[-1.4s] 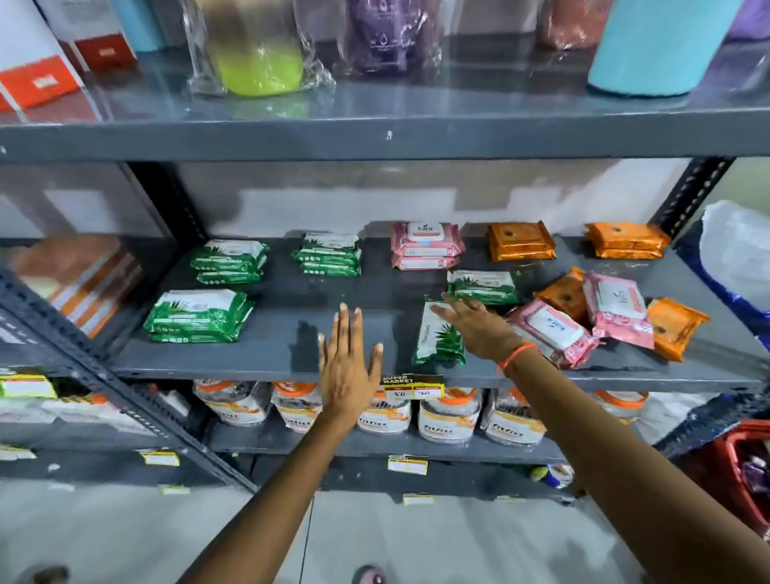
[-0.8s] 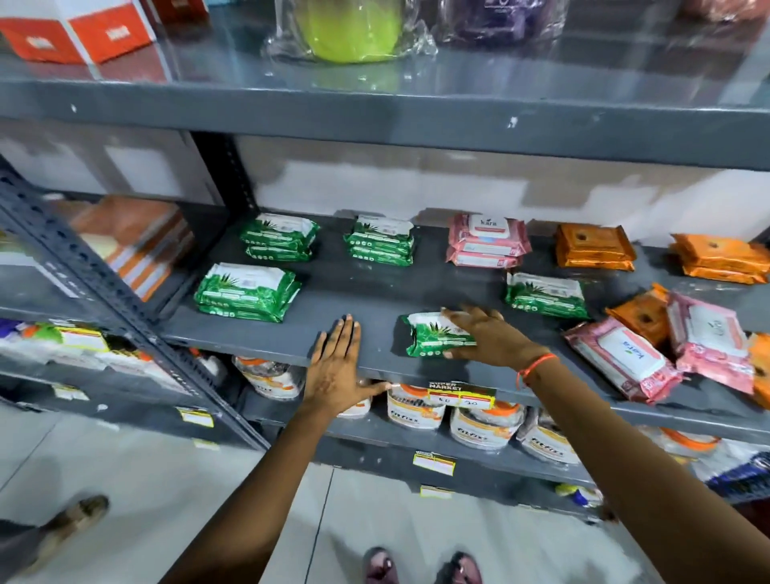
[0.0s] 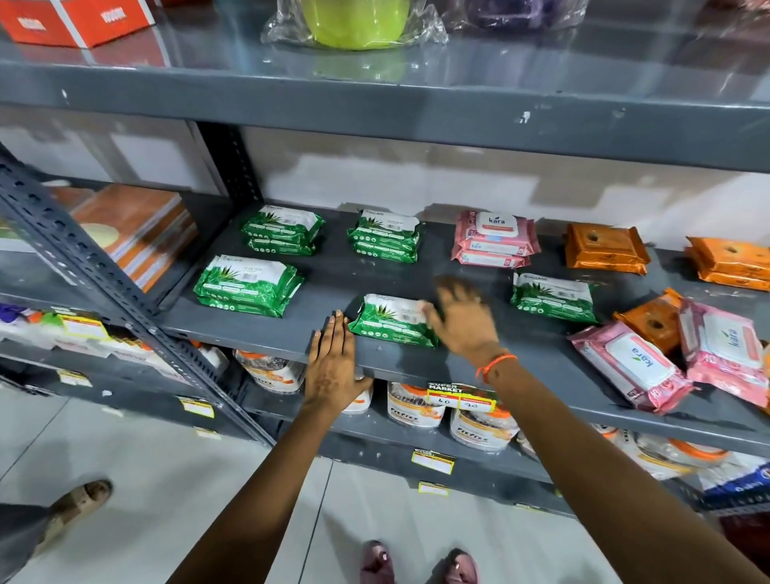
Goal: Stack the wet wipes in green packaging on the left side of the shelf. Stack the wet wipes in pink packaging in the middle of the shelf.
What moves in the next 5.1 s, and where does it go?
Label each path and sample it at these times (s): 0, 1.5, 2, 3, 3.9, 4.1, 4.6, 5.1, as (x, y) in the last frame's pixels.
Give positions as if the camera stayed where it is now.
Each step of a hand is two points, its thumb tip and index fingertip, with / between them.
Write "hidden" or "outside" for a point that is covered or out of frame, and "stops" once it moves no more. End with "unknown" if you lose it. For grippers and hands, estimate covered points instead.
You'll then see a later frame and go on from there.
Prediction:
green wet wipes pack: (395, 320) (395, 320) (395, 320) (380, 327) (362, 321) stops
green wet wipes pack: (553, 297) (431, 288) (390, 307) (388, 302) (366, 295) stops
pink wet wipes pack: (632, 365) (632, 365) (632, 365) (632, 365) (632, 365) (632, 365) (632, 365) (593, 359)
left hand: (376, 378)/(345, 320) (373, 379)/(344, 321) (369, 378)/(346, 322) (356, 297)/(362, 296) (327, 294)/(335, 298) (328, 288)/(327, 294) (460, 324)/(451, 294) (469, 356)/(442, 329)
right hand: (425, 305)/(440, 279) (421, 323)/(442, 274) (380, 329)/(396, 282) (418, 302)/(434, 298) (394, 293)/(409, 288) (396, 292)/(410, 290) (536, 330)/(550, 303) (538, 369)/(536, 325)

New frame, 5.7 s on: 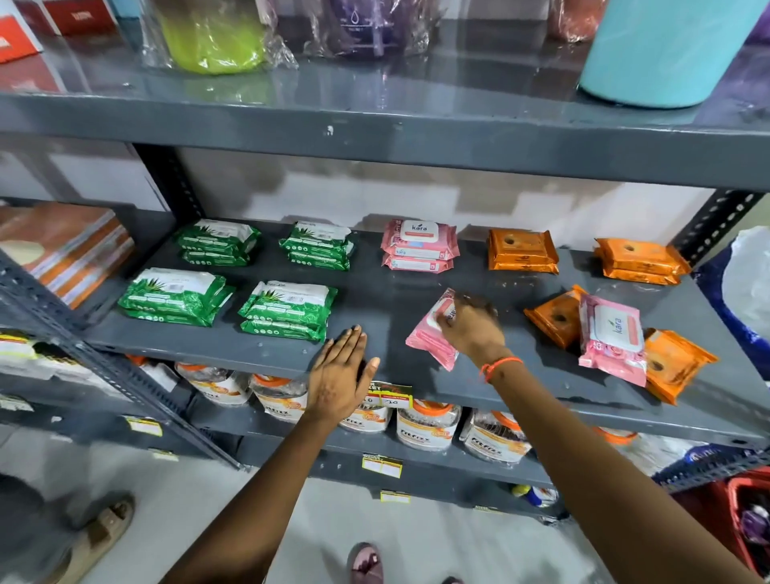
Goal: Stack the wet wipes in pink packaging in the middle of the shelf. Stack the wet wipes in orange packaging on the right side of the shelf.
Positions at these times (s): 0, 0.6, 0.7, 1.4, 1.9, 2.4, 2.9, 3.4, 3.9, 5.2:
pink wet wipes pack: (440, 330) (411, 331) (410, 332) (408, 335) (408, 335) (408, 335) (408, 335) (412, 345) (439, 350) (439, 350)
pink wet wipes pack: (612, 337) (612, 337) (612, 337) (612, 337) (591, 318) (427, 307) (409, 313) (417, 314) (424, 317) (418, 316)
orange wet wipes pack: (558, 315) (558, 315) (558, 315) (558, 315) (558, 315) (558, 315) (558, 315) (558, 315) (558, 315) (657, 352)
left hand: (373, 358)/(361, 334) (384, 378)/(359, 333) (386, 384)/(358, 334) (389, 387)/(355, 332) (390, 384)/(354, 332) (390, 384)/(353, 332) (412, 348)/(378, 306) (392, 313)/(394, 288) (427, 315)/(416, 286) (512, 381)/(480, 353)
right hand: (432, 319)/(448, 309) (416, 357)/(423, 302) (416, 359)/(418, 301) (472, 323)/(493, 312) (566, 360)/(574, 360) (409, 322)/(436, 294) (430, 292)/(454, 279) (435, 301)/(446, 301) (477, 301)/(492, 291) (538, 355)/(542, 320)

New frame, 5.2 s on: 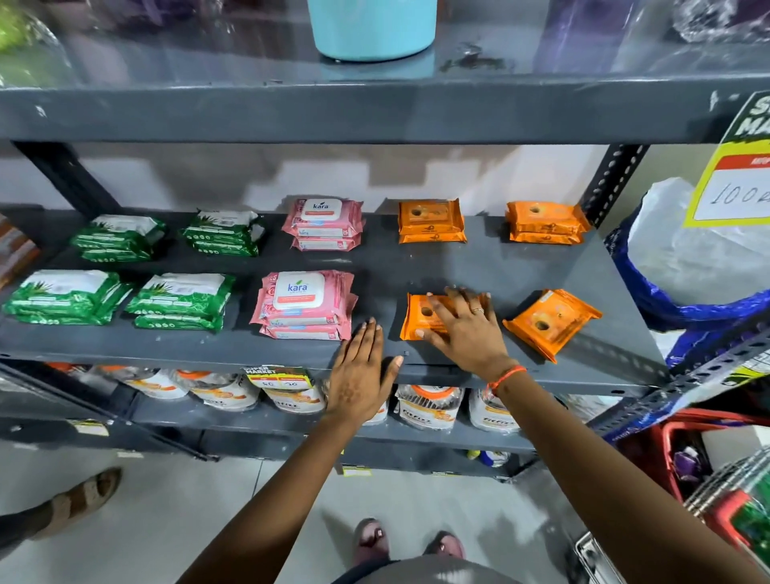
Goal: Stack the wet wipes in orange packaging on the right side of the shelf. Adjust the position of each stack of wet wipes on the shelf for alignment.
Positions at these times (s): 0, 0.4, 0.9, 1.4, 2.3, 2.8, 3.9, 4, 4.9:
pink wet wipes pack: (303, 297) (303, 297) (303, 297) (303, 297) (303, 297) (303, 297) (303, 297) (303, 297) (319, 293)
orange wet wipes pack: (440, 315) (428, 333) (428, 333) (428, 333) (428, 333) (428, 333) (446, 328) (429, 331) (429, 331)
orange wet wipes pack: (552, 323) (559, 310) (490, 273) (442, 313) (434, 305) (437, 310) (446, 304) (430, 307) (430, 307)
left hand: (398, 354)/(376, 328) (399, 354)/(377, 329) (398, 355)/(377, 327) (396, 356)/(376, 328) (396, 356)/(376, 326) (403, 346)/(383, 319) (411, 287)/(397, 274) (385, 279)/(370, 260) (279, 286)/(281, 279)
right hand: (427, 325)/(435, 290) (504, 322)/(541, 300) (476, 306)/(516, 247) (448, 327)/(437, 294) (430, 326)/(442, 288) (425, 326)/(431, 276) (482, 285)/(494, 272) (442, 280)/(450, 261) (341, 280)/(347, 288)

